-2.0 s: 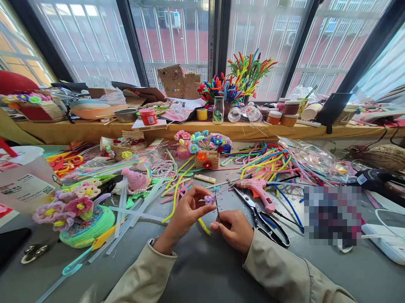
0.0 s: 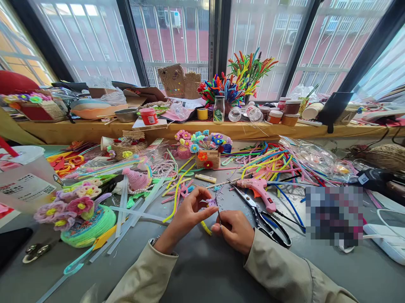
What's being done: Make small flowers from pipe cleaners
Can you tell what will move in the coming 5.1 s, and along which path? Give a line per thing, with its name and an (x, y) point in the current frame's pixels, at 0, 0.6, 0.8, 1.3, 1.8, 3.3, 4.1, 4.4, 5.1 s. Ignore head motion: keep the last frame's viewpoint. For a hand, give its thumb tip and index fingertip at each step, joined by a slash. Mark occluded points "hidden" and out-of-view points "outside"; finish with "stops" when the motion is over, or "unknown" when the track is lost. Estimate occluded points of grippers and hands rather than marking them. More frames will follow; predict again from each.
lilac pipe cleaner flower: (212, 203) (213, 204) (213, 204) (211, 201) (210, 200) (211, 199) (208, 194) stops
left hand: (216, 208)/(211, 200) (215, 200)/(215, 202) (215, 202)/(213, 201) (214, 203)/(212, 199) (215, 202)/(213, 199) (215, 204)/(209, 199) (211, 198)/(206, 184) (212, 199)/(209, 191) (209, 194)/(210, 197)

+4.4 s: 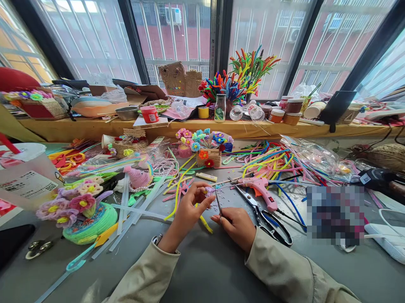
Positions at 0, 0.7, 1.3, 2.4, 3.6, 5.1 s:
left hand: (214, 198)/(210, 190) (210, 192)/(211, 196) (212, 194)/(212, 187) (218, 204)/(213, 203) (212, 193)/(211, 200) (211, 193)/(211, 196)

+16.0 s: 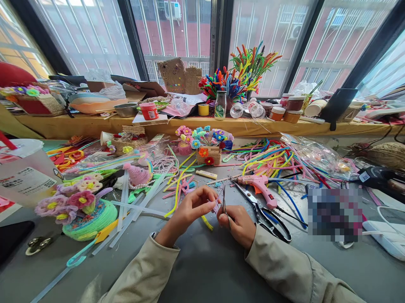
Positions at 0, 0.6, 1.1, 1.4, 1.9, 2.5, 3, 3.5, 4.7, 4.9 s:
lilac pipe cleaner flower: (216, 207) (214, 210) (211, 215) (211, 215) (211, 215) (212, 215) (211, 216) (210, 218) (208, 220) (207, 220)
left hand: (215, 205)/(214, 204) (217, 198)/(214, 202) (218, 202)/(217, 208) (217, 201)/(216, 208) (217, 201)/(216, 209) (219, 203)/(218, 208) (219, 203)/(213, 207) (220, 205)/(211, 207) (220, 204)/(206, 207) (220, 203)/(207, 208)
right hand: (221, 215)/(222, 227) (215, 216)/(223, 228) (214, 221)/(223, 229) (213, 220)/(223, 228) (214, 220)/(224, 229) (216, 219)/(226, 228) (216, 221)/(223, 228) (215, 220)/(223, 230) stops

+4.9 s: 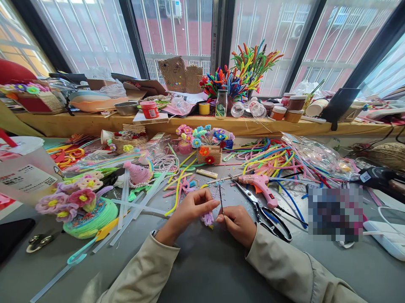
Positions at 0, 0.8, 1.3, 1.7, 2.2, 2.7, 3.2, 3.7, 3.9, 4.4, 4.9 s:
lilac pipe cleaner flower: (208, 219) (208, 224) (208, 222) (207, 221) (205, 223) (208, 216) (210, 217) (211, 215) (212, 214) stops
small metal scissors: (221, 205) (224, 205) (223, 204) (227, 202) (233, 199) (232, 199) (222, 208) stops
left hand: (220, 202)/(208, 206) (221, 209)/(212, 212) (220, 205)/(210, 210) (220, 204)/(212, 210) (220, 206)/(214, 215) (218, 200)/(220, 199) (217, 201)/(212, 193) (218, 201)/(212, 197) (220, 201)/(214, 202) stops
right hand: (215, 216)/(224, 231) (221, 219)/(221, 228) (217, 215)/(225, 228) (222, 210)/(225, 228) (232, 211)/(223, 221) (230, 208)/(221, 220) (219, 223)/(218, 234) (214, 220)/(225, 232) stops

